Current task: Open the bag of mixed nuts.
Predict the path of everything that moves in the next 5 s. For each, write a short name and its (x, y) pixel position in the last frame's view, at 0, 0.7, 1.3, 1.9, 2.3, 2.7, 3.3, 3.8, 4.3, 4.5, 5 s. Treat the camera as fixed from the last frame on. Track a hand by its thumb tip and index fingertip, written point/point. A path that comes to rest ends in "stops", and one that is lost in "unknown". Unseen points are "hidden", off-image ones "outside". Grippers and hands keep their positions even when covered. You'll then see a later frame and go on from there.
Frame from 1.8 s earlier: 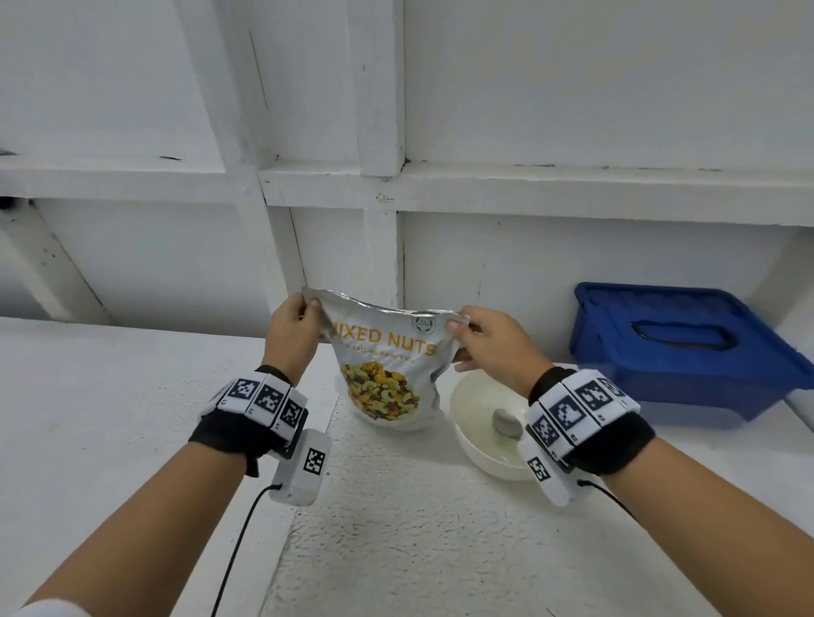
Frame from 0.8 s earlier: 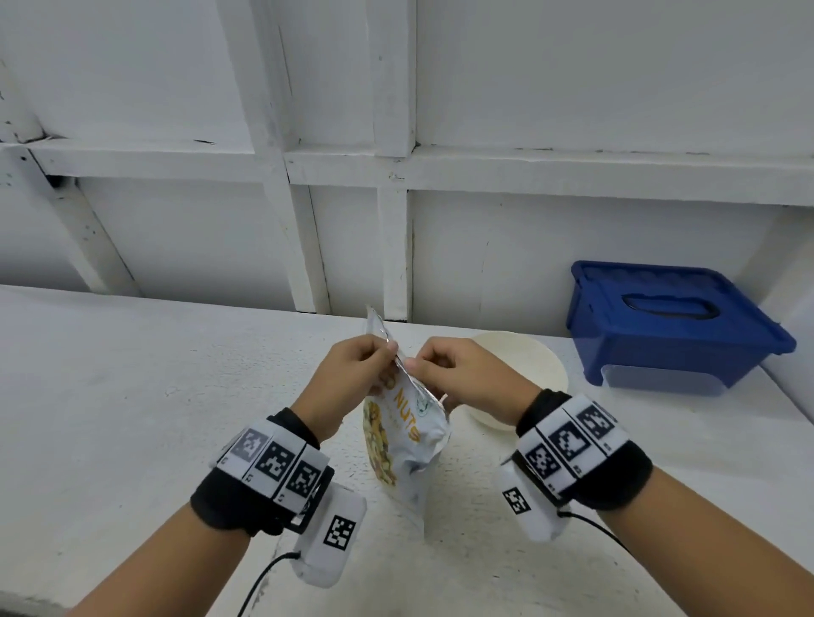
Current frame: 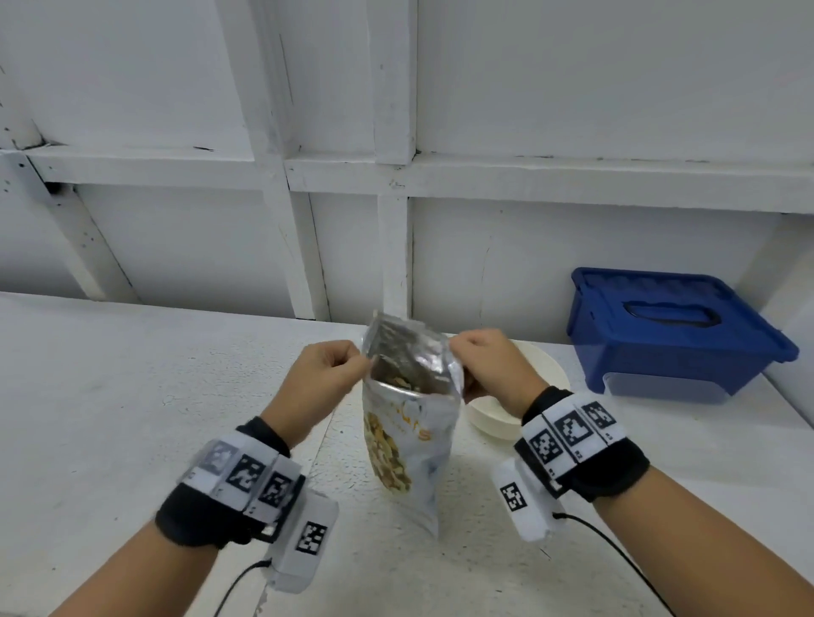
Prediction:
white foil mixed nuts pouch: (410, 422) (422, 432) (440, 441) (445, 447) (459, 442) (460, 442) (457, 447) (459, 451) (450, 451) (439, 452) (443, 450)
left hand: (367, 360)/(356, 381) (426, 334)/(396, 362) (417, 362)/(420, 362) (409, 379)/(411, 393) (434, 376)/(432, 367) (443, 420)/(436, 411) (451, 417)/(453, 402) (437, 450)/(419, 435) (424, 448)/(420, 436) (410, 430)/(421, 431) (423, 413)/(417, 414)
right hand: (448, 346)/(457, 368) (459, 392)/(441, 367) (486, 381)/(487, 371) (497, 399)/(504, 417) (516, 397)/(514, 396) (508, 439)/(514, 428) (486, 415)/(473, 403) (491, 434)/(516, 432) (472, 445)/(477, 441) (444, 435)/(454, 443) (477, 464)/(481, 474)

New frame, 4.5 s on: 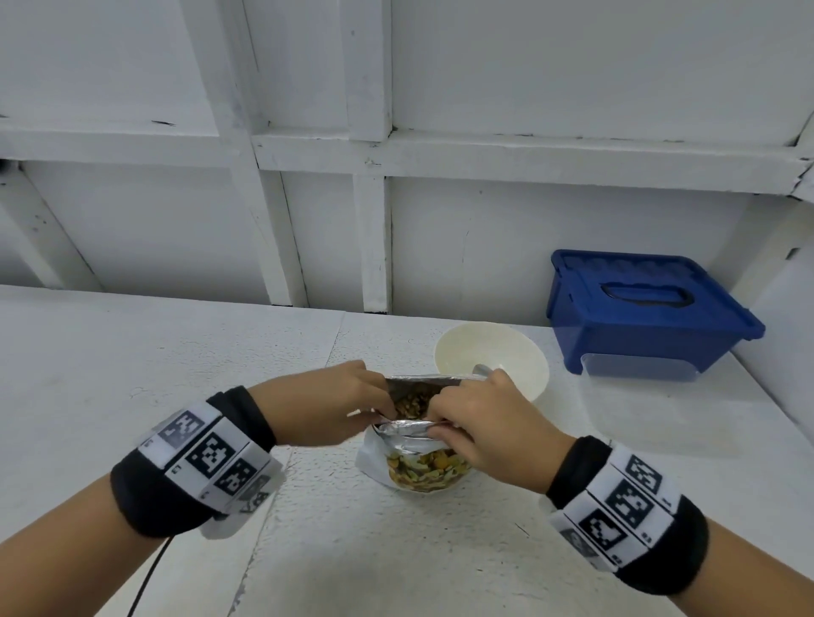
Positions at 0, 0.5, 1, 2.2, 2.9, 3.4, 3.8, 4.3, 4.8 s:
white foil mixed nuts pouch: (417, 438) (421, 436) (422, 440) (425, 452) (428, 466) (438, 444) (438, 457) (422, 449) (403, 423)
left hand: (387, 416)/(399, 417) (400, 399)/(395, 400) (385, 374)/(366, 393) (407, 379)/(401, 380) (430, 459)/(414, 460) (435, 487)/(422, 484) (460, 446)/(440, 459) (403, 371)/(433, 354) (376, 355)/(395, 309)
right hand: (422, 421)/(432, 428) (455, 448)/(460, 458) (492, 414)/(487, 417) (459, 377)/(449, 358) (443, 445)/(457, 441) (441, 352)/(416, 355) (429, 360)/(412, 354) (456, 396)/(428, 371) (440, 358)/(421, 336)

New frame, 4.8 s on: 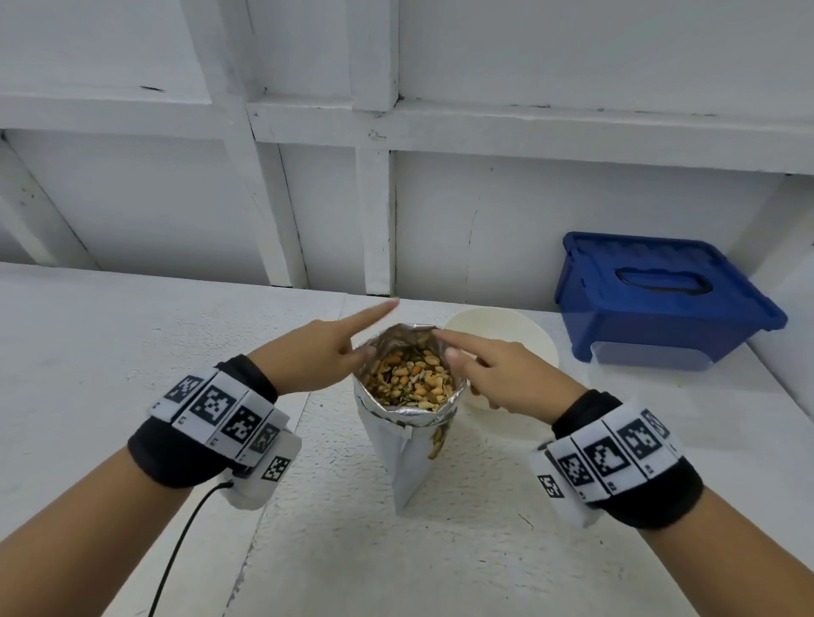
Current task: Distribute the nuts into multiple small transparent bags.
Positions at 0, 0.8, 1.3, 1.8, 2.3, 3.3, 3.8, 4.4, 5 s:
cream plastic bowl: (501, 350) (501, 350) (501, 350) (501, 359) (525, 433) stops
metal spoon: hidden (549, 342) (454, 382) (459, 382) (459, 382) (459, 382) (459, 382) (459, 382) hidden
small transparent zip bag: hidden hidden hidden hidden hidden hidden (471, 306) (424, 347) (424, 358)
left hand: (380, 343)/(401, 294) (365, 429)/(358, 383) (366, 425)/(358, 380) (367, 423)/(355, 375) (368, 423)/(357, 377) (374, 419)/(356, 400) (423, 299)/(414, 261) (467, 376)/(461, 297) (464, 397)/(441, 305)
right hand: (447, 347)/(427, 324) (588, 349)/(583, 344) (513, 353)/(501, 346) (525, 385)/(543, 364) (567, 465)/(576, 425) (541, 413)/(547, 433) (498, 340)/(481, 311) (463, 332)/(446, 330) (448, 367)/(434, 353)

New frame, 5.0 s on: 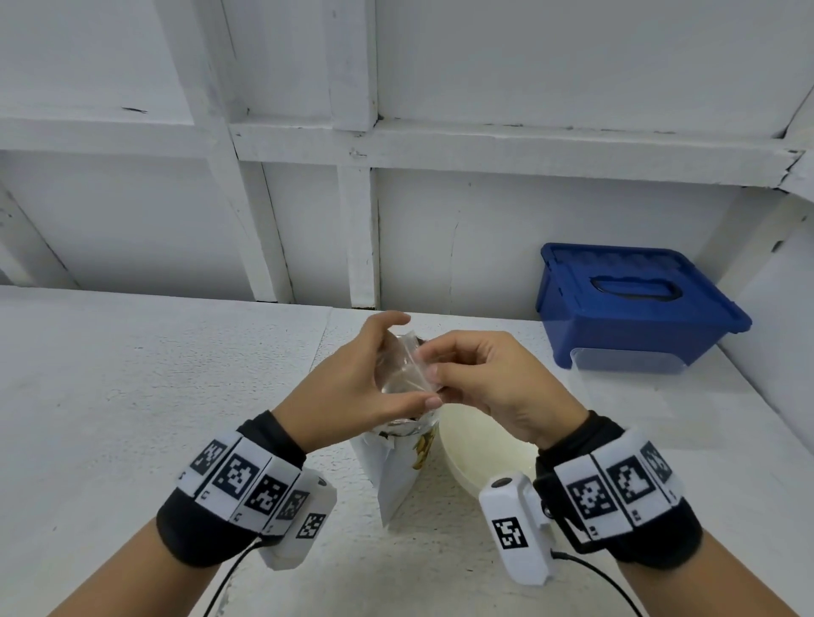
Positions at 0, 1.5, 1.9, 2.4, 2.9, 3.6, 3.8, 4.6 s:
metal spoon: hidden (441, 333) (437, 365) (446, 374) (468, 345) (438, 327) (433, 322) (426, 366)
small transparent zip bag: (404, 368) (337, 363) (338, 361) (341, 367) (354, 368) (382, 372) (380, 368) (329, 368)
left hand: (442, 405)/(421, 316) (362, 372)/(360, 334) (362, 370)/(358, 343) (365, 382)/(365, 346) (386, 395)/(380, 346) (412, 401)/(405, 335) (421, 396)/(399, 338) (367, 360)/(361, 336)
right hand: (428, 376)/(414, 363) (461, 301)/(450, 311) (453, 328)/(444, 347) (498, 335)/(481, 348) (531, 307)/(512, 317) (477, 275)/(464, 296) (465, 265)/(454, 286) (435, 359)/(424, 359)

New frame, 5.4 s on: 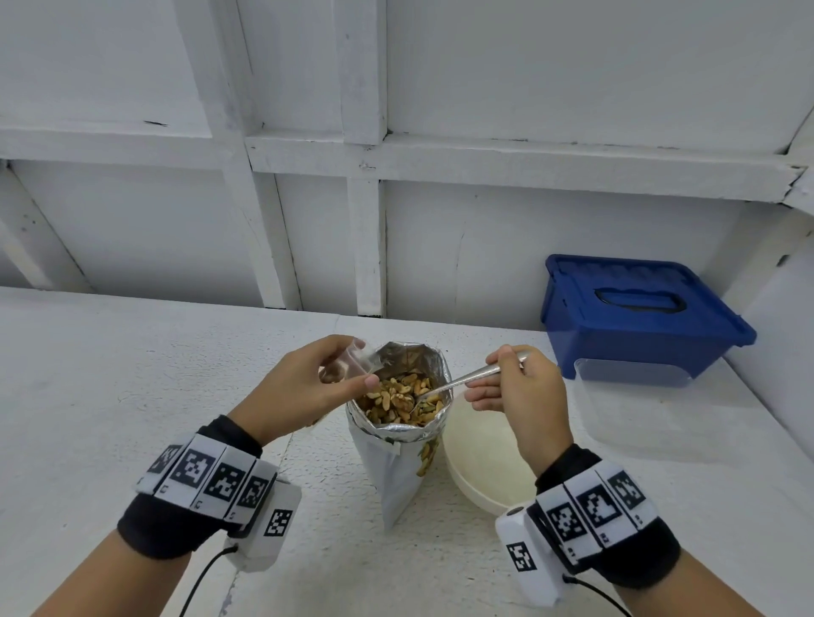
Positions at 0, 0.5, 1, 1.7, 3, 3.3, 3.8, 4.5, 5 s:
metal spoon: (455, 383) (480, 346) (461, 334) (470, 302) (441, 380) (451, 379) (494, 332) (450, 286) (456, 350)
small transparent zip bag: (348, 366) (361, 372) (383, 370) (362, 360) (342, 366) (338, 367) (356, 364) (359, 360) (349, 351)
left hand: (386, 376)/(372, 344) (388, 391)/(384, 349) (414, 393)/(403, 350) (390, 372)/(384, 337) (377, 345)/(365, 327) (373, 351)/(368, 321) (384, 377)/(377, 327) (392, 368)/(384, 327) (379, 344)/(373, 317)
right hand: (503, 345)/(486, 361) (539, 310)/(521, 322) (508, 285)/(491, 304) (524, 242)/(506, 264) (461, 347)/(450, 363) (495, 339)/(479, 356) (559, 291)/(540, 303) (506, 227)/(490, 250) (492, 306)/(486, 318)

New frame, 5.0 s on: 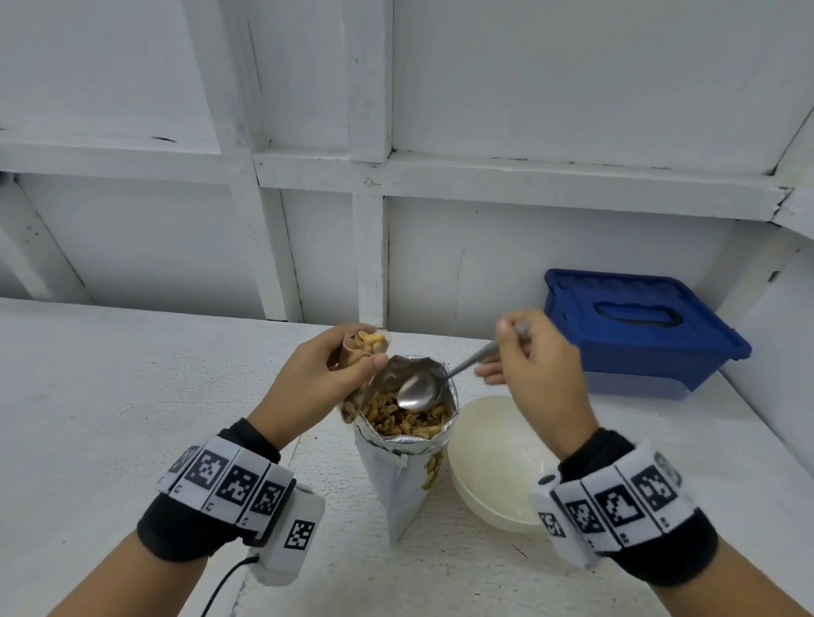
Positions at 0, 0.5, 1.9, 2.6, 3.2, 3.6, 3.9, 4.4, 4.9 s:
metal spoon: (466, 364) (450, 393) (462, 348) (446, 399) (440, 414) stops
small transparent zip bag: (360, 364) (375, 357) (372, 378) (363, 360) (419, 330) (426, 345) (424, 328) (434, 311) (602, 313)
left hand: (390, 357)/(383, 331) (393, 342)/(401, 330) (400, 396)/(389, 370) (394, 357)/(388, 336) (457, 321)/(418, 286) (422, 302)/(432, 300) (423, 289)/(430, 306) (432, 339)/(432, 332) (318, 355)/(322, 356)
right hand: (499, 320)/(493, 332) (481, 360)/(472, 372) (511, 302)/(495, 324) (481, 361)/(482, 381) (412, 355)/(421, 330) (438, 313)/(431, 310) (455, 288)/(441, 291) (462, 279)/(451, 283) (632, 286)/(620, 287)

